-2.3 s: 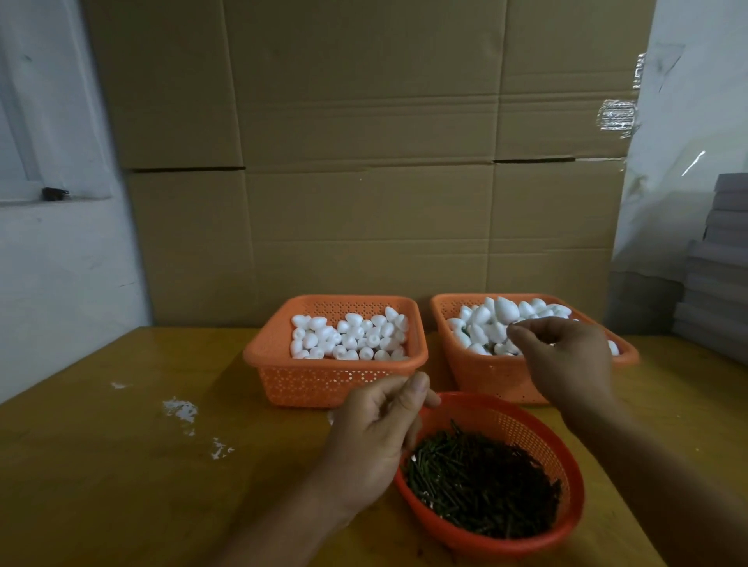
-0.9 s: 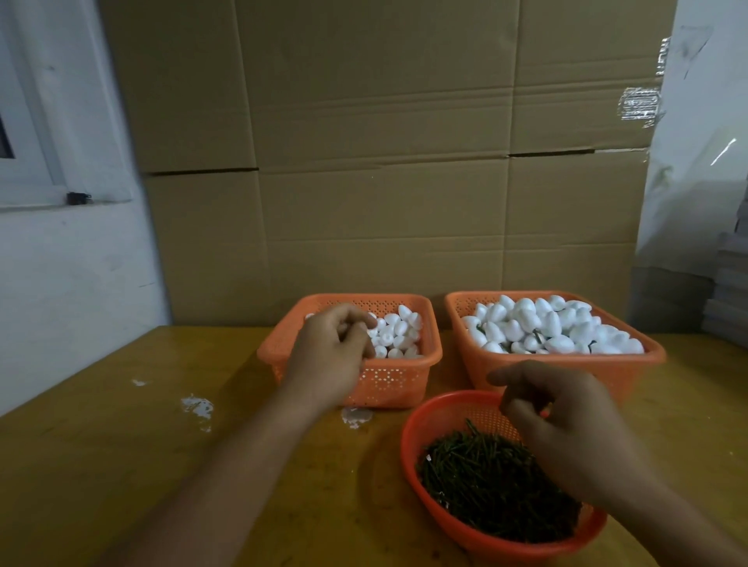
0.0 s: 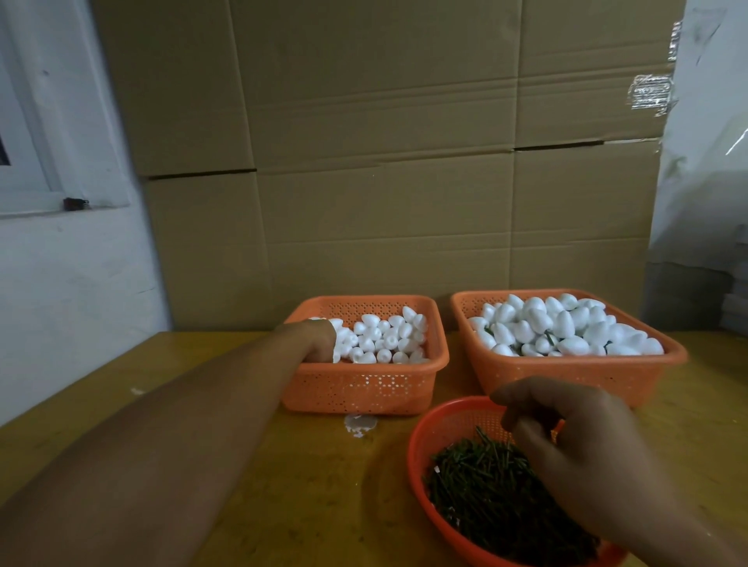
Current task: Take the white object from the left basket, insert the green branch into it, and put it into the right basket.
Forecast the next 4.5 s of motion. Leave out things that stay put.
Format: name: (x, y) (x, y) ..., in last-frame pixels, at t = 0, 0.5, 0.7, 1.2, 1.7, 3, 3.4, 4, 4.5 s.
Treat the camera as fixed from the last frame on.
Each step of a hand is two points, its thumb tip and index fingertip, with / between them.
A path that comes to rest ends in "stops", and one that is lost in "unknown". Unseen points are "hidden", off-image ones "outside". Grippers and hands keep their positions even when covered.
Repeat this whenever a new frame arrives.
white foam bud: hidden hidden hidden hidden (404, 323) (440, 386) (427, 387) (425, 392) (431, 400)
left hand: (333, 356)/(338, 343) (336, 356)/(333, 344) (341, 355)/(338, 349) (347, 344)/(351, 336) (405, 327)/(412, 314) (443, 381)/(450, 373) (425, 362)/(440, 390) (418, 360)/(450, 400) (424, 364)/(441, 411)
right hand: (515, 424)/(485, 406) (511, 429)/(480, 407) (511, 429)/(480, 409) (514, 425)/(483, 408) (491, 449)/(475, 437) (475, 463)/(463, 457) (477, 429)/(487, 451) (477, 423)/(468, 410) (479, 426)/(457, 411)

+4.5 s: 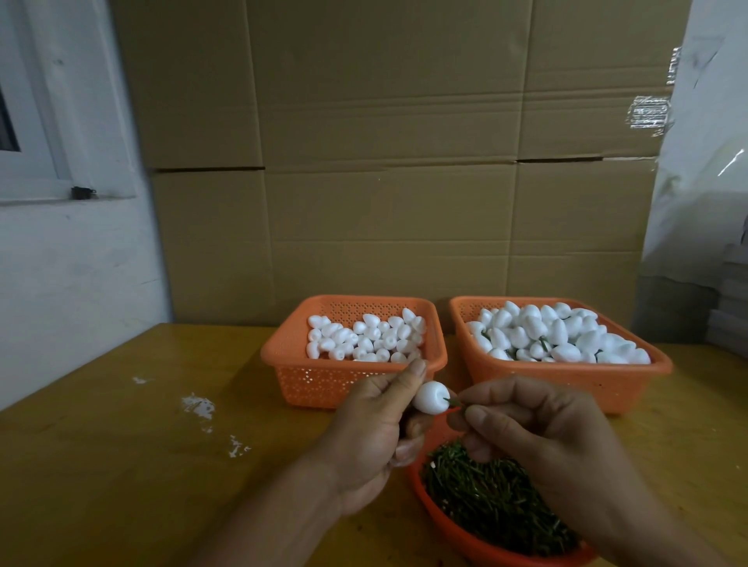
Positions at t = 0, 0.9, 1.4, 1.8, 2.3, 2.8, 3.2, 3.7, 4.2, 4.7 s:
white foam bud: (431, 397) (440, 408) (456, 386) (455, 383) (451, 384) (509, 327) (543, 303) (536, 308) (529, 313) hidden
short green stem: (452, 402) (458, 420) hidden hidden hidden (516, 349) (556, 313) hidden hidden hidden
left hand: (426, 364)/(440, 408) (439, 371)/(457, 409) (460, 399)/(468, 382) (461, 391)/(467, 390) (466, 391)/(465, 399) (465, 395)/(476, 381) (489, 418)/(485, 420) (491, 422)/(486, 430) (444, 371)/(426, 421) (357, 345)/(349, 346)
right hand: (477, 422)/(457, 408) (449, 433)/(450, 414) (455, 421)/(455, 413) (454, 420)/(450, 425) (452, 421)/(443, 427) (510, 355)/(506, 368) (548, 309)/(548, 327) (553, 320)/(561, 327) (555, 329)/(529, 310) (501, 409)/(483, 390)

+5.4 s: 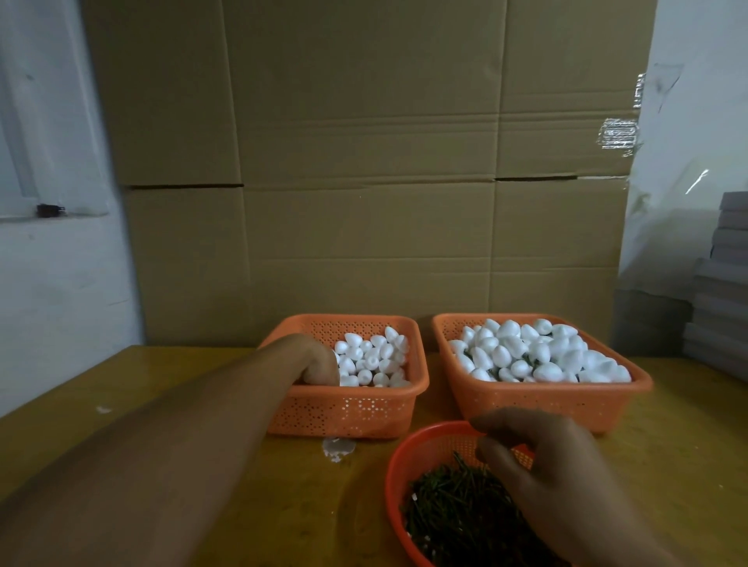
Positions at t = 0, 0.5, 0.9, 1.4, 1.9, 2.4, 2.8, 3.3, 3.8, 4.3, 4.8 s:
white foam bud: hidden hidden (377, 347) (437, 410) (442, 424) (424, 405) (408, 400) (419, 418) (431, 432) (431, 427) (428, 420)
short green stem: hidden hidden hidden hidden hidden hidden (458, 428) (444, 439) (446, 446) (445, 438) hidden
right hand: (478, 448)/(462, 429) (476, 450)/(461, 426) (473, 455)/(457, 428) (469, 506)/(445, 490) (441, 534)/(444, 500) (452, 487)/(458, 501) (465, 440)/(489, 484) (448, 444)/(476, 492) (444, 443)/(449, 498) (441, 440)/(437, 483) (439, 452)/(430, 447)

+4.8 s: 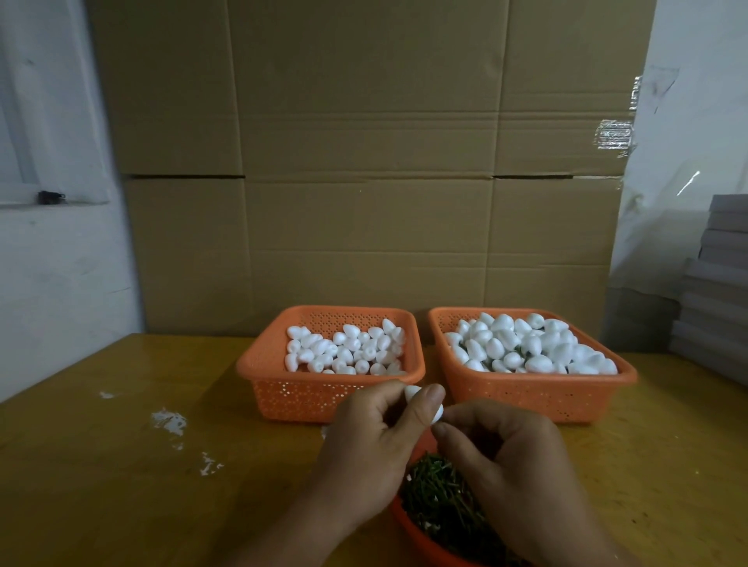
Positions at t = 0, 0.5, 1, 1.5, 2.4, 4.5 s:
white foam bud: (424, 403) (428, 390) (425, 390) (506, 319) (505, 325) (505, 325)
left hand: (442, 390)/(438, 429) (454, 400)/(452, 420) (455, 398)/(450, 418) (452, 408)/(453, 412) (445, 415)/(437, 430) (341, 368)/(334, 359)
right hand: (434, 434)/(426, 428) (438, 427)/(423, 422) (436, 423)/(419, 423) (513, 338)/(502, 342) (526, 318)/(514, 337) (452, 437)/(465, 451)

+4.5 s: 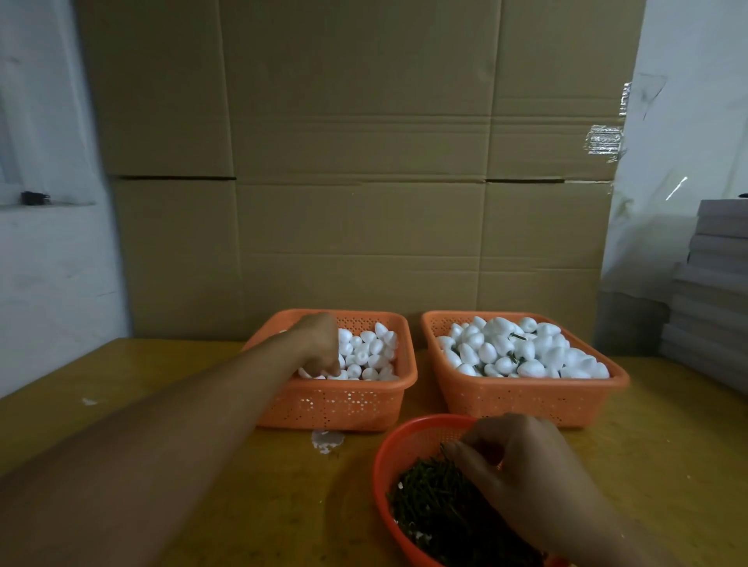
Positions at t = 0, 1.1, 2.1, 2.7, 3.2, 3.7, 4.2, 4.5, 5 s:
white foam bud: hidden (433, 422) (405, 408) (398, 416) (402, 423) (409, 422) (425, 401) (419, 399) (443, 378)
short green stem: hidden hidden hidden (427, 421) (421, 426) (428, 429) (437, 418) (442, 411) (451, 400)
left hand: (333, 373)/(326, 364) (444, 453)/(451, 410) (399, 387)/(416, 401) (387, 377)/(413, 426) (393, 379)/(419, 429) (399, 379)/(427, 424) (434, 408)/(443, 405) (437, 405)/(433, 426) (436, 404)/(440, 387)
right hand: (444, 444)/(457, 458) (422, 538)/(417, 490) (434, 454)/(416, 455) (443, 441)/(432, 419) (431, 440)/(421, 423) (423, 446)/(423, 445) (424, 434)/(426, 434) (419, 434)/(417, 435) (445, 406)/(444, 422)

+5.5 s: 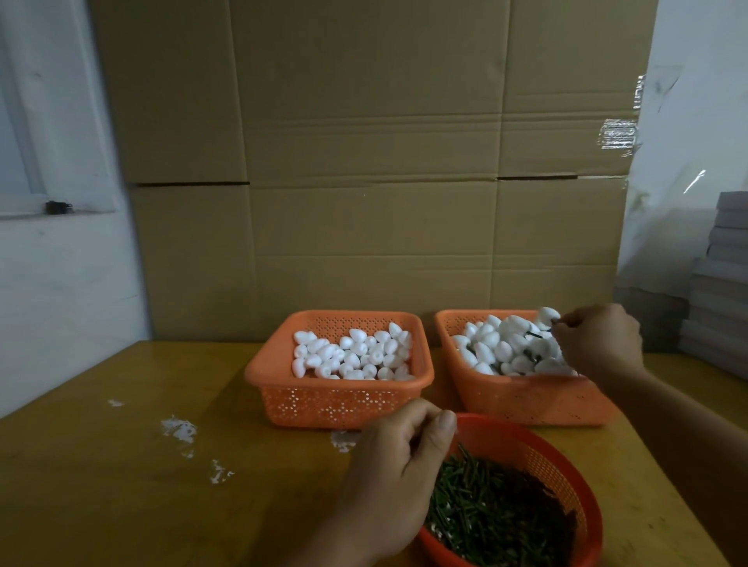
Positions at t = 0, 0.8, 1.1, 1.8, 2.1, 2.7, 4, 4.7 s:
white foam bud: hidden hidden hidden hidden hidden (385, 339) (449, 420) (425, 408)
left hand: (457, 412)/(462, 440) (452, 426)/(445, 471) (420, 372)/(422, 384) (367, 380)/(365, 368) (364, 374)/(368, 358) (386, 337)/(392, 325) (453, 440)/(456, 402) (419, 384)/(439, 416)
right hand: (560, 327)/(553, 341) (549, 337)/(542, 314) (483, 448)/(467, 429) (480, 476)/(459, 429) (477, 481)/(454, 429) (483, 487)/(456, 429) (465, 509)/(464, 504) (485, 406)/(486, 455)

